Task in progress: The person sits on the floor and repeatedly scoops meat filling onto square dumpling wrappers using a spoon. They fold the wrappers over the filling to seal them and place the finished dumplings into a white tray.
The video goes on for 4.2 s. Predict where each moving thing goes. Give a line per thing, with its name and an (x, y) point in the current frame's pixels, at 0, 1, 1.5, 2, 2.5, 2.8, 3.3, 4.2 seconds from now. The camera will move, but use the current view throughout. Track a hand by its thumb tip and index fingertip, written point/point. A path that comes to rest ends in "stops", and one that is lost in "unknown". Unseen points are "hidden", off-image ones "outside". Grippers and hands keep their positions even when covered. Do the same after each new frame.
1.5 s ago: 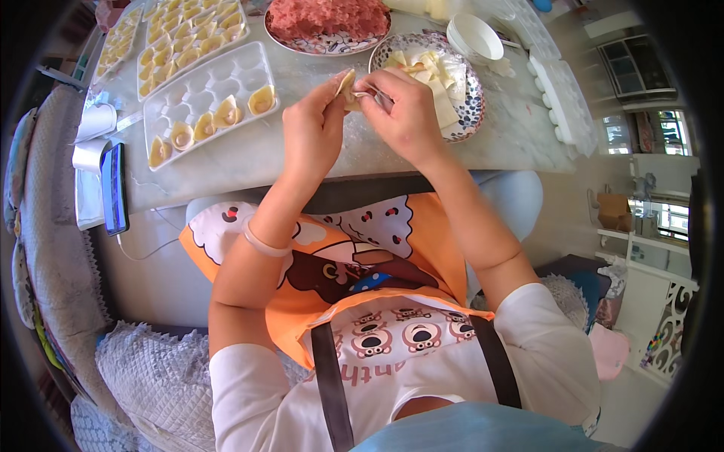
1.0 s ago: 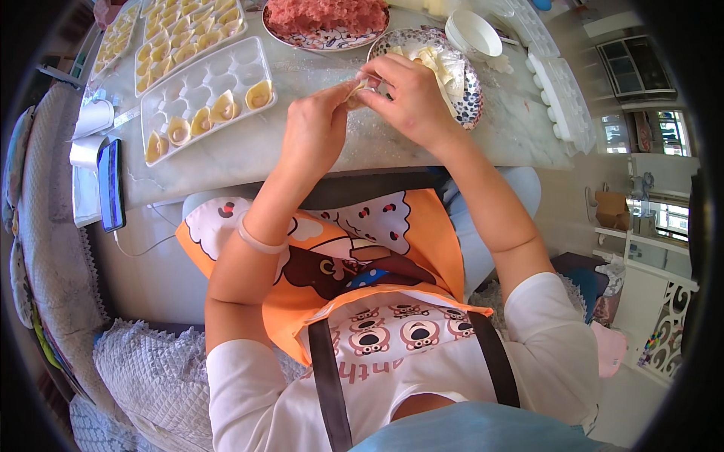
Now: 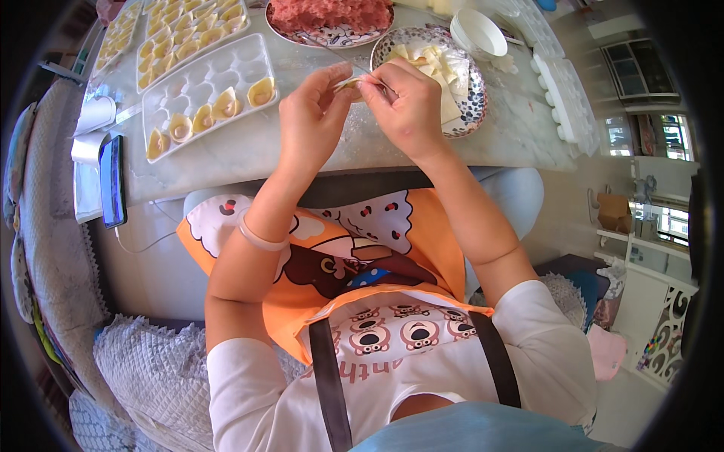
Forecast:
flat metal filling spatula: (356, 67) (419, 81) (410, 98) (420, 107) (449, 55) (412, 34) (391, 17) (379, 15)
folded yellow dumpling: (348, 84) (160, 114) (158, 117) stops
square dumpling wrapper: hidden (442, 93) (442, 93) (445, 99) (465, 94) (434, 83) (329, 66) (319, 65)
left hand: (348, 89)/(347, 69) (153, 116)/(151, 117) (184, 98)/(177, 89) (370, 139)/(374, 125) (429, 137)/(431, 115) (390, 49)/(422, 68) (305, 56)/(330, 49) (298, 56)/(325, 47)
right hand: (366, 86)/(370, 82) (413, 90)/(412, 80) (422, 116)/(426, 113) (430, 120)/(431, 117) (447, 72)/(447, 80) (438, 59)/(418, 63) (424, 22)/(411, 16) (401, 12)/(388, 7)

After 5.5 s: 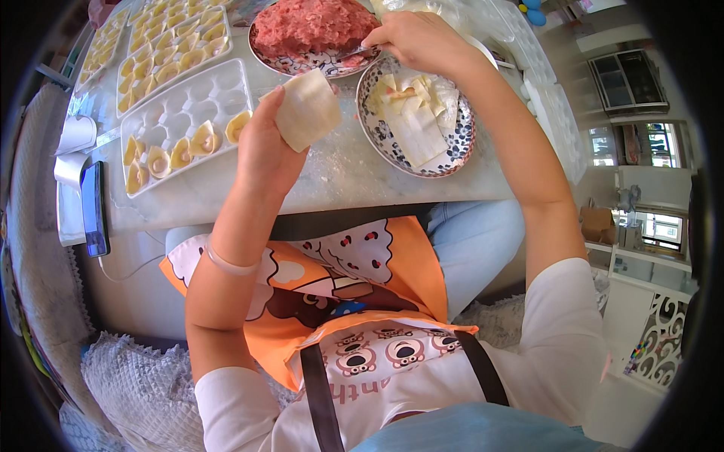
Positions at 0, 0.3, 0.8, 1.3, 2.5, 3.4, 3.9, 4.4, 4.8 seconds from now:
flat metal filling spatula: (362, 50) (370, 50) (372, 48) (379, 49) (331, 96) (479, 62) (521, 70) (349, 101) (415, 90)
square dumpling wrapper: (305, 110) (307, 110) (305, 108) (302, 109) (294, 102) (314, 115) (312, 111) (329, 123) (319, 115)
left hand: (282, 86)/(311, 75) (282, 86)/(311, 75) (279, 87)/(308, 75) (278, 89)/(306, 77) (254, 82)/(292, 71) (283, 90)/(322, 82) (272, 79)/(323, 74) (271, 81)/(342, 82) (265, 82)/(328, 78)
right hand: (390, 43)/(374, 41) (399, 42)/(388, 41) (406, 39)/(389, 35) (396, 41)/(392, 41) (386, 103)/(353, 95) (494, 70)/(486, 65) (527, 78)/(517, 69) (384, 116)/(372, 106) (415, 122)/(426, 89)

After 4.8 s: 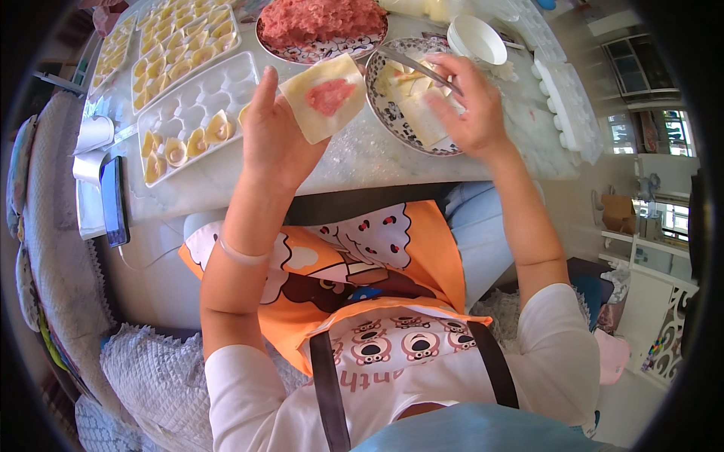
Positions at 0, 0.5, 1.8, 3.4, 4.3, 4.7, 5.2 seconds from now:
flat metal filling spatula: (416, 68) (388, 93) (376, 70) (401, 48) (490, 40) (497, 41) (378, 89)
square dumpling wrapper: (326, 98) (348, 102) (364, 114) (374, 103) (336, 106) (338, 107) (349, 108)
left hand: (270, 70)/(332, 63) (318, 77)/(364, 76) (361, 109)/(362, 103) (358, 108)/(355, 90) (321, 89)/(339, 77) (330, 93)/(342, 83) (340, 97)/(355, 90)
right hand: (420, 100)/(427, 66) (377, 101)/(385, 88) (378, 119)/(382, 107) (380, 79)/(380, 83) (499, 51)/(497, 41) (511, 53)/(509, 43) (416, 101)/(404, 83)

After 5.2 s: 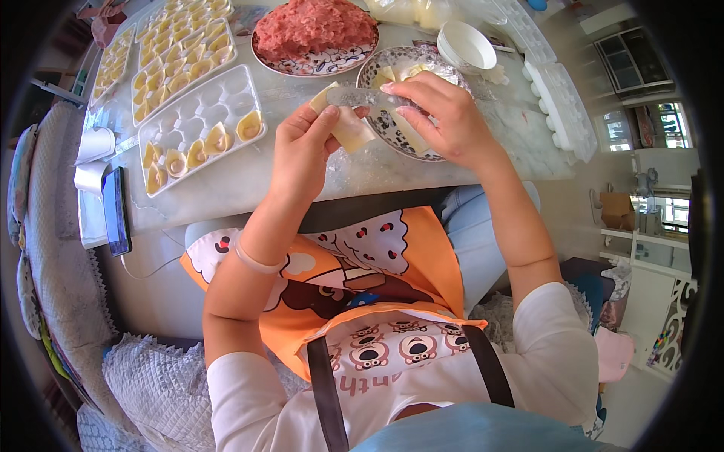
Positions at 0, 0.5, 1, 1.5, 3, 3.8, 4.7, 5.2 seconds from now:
flat metal filling spatula: (370, 98) (381, 81) (370, 107) (350, 96) (372, 78) (329, 85) (421, 101) (408, 124)
square dumpling wrapper: (343, 118) (339, 105) (344, 103) (353, 111) (348, 99) (316, 104) (163, 143) (166, 142)
left hand: (334, 107)/(349, 100) (324, 104)/(335, 84) (330, 113)/(338, 97) (337, 120)/(349, 100) (346, 105)/(347, 119) (327, 105)/(317, 90) (166, 143)/(150, 139) (269, 137)/(264, 124)
right hand: (407, 108)/(395, 91) (347, 121)/(360, 113) (363, 114)/(361, 101) (361, 109)/(363, 96) (359, 97)/(368, 102) (335, 100)/(339, 92) (412, 106)/(408, 101) (415, 137)/(418, 132)

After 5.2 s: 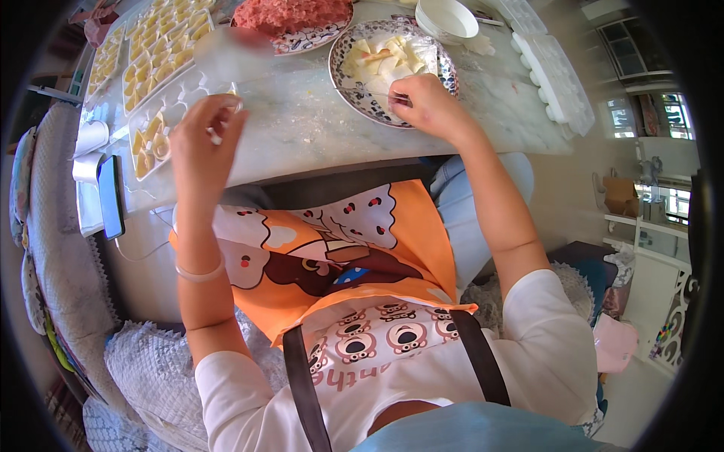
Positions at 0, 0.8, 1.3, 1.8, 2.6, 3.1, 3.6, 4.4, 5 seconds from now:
flat metal filling spatula: (387, 96) (409, 48) (365, 32) (275, 32) (277, 32) (297, 37) (279, 44) (293, 33) (315, 33)
square dumpling wrapper: (393, 90) (409, 90) (336, 97) (258, 95) (256, 97) (259, 95) (261, 96) (267, 96) (267, 93)
left hand: (242, 114)/(237, 102) (402, 130)/(404, 108) (311, 61)/(359, 70) (239, 85)/(270, 71) (242, 84)/(273, 69) (243, 82)/(273, 68) (245, 85)/(277, 69) stops
right hand: (394, 109)/(398, 104) (410, 69)/(410, 71) (378, 55)/(368, 40) (302, 40)/(288, 33) (312, 32)/(295, 33) (323, 36)/(312, 35) (309, 34)/(293, 37) (326, 32)/(310, 32) (333, 28)/(325, 24)

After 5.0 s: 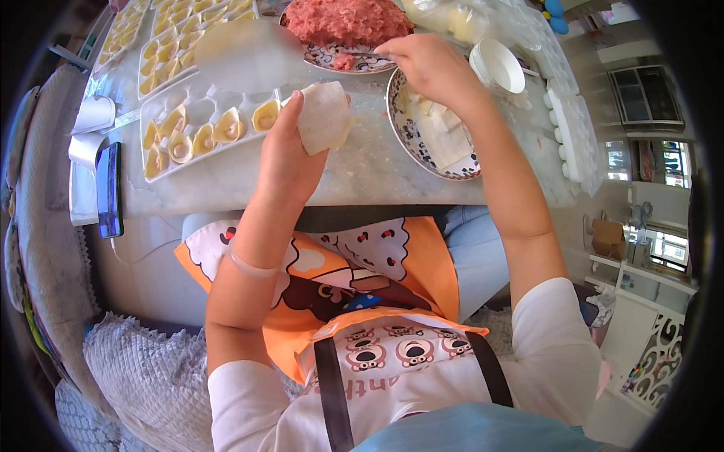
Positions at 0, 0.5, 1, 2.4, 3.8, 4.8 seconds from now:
flat metal filling spatula: (371, 54) (367, 66) (345, 117) (387, 103) (473, 110) (373, 118)
square dumpling wrapper: (322, 116) (326, 98) (325, 112) (349, 129) (314, 108) (356, 135)
left hand: (294, 98)/(326, 88) (291, 80)/(327, 66) (285, 95)/(327, 83) (315, 97)/(356, 97) (272, 92)/(314, 71) (300, 97)/(364, 94)
right hand: (392, 54)/(383, 47) (391, 65)/(374, 62) (398, 128)/(364, 119) (431, 117)/(411, 103) (482, 129)/(475, 109) (421, 141)/(404, 124)

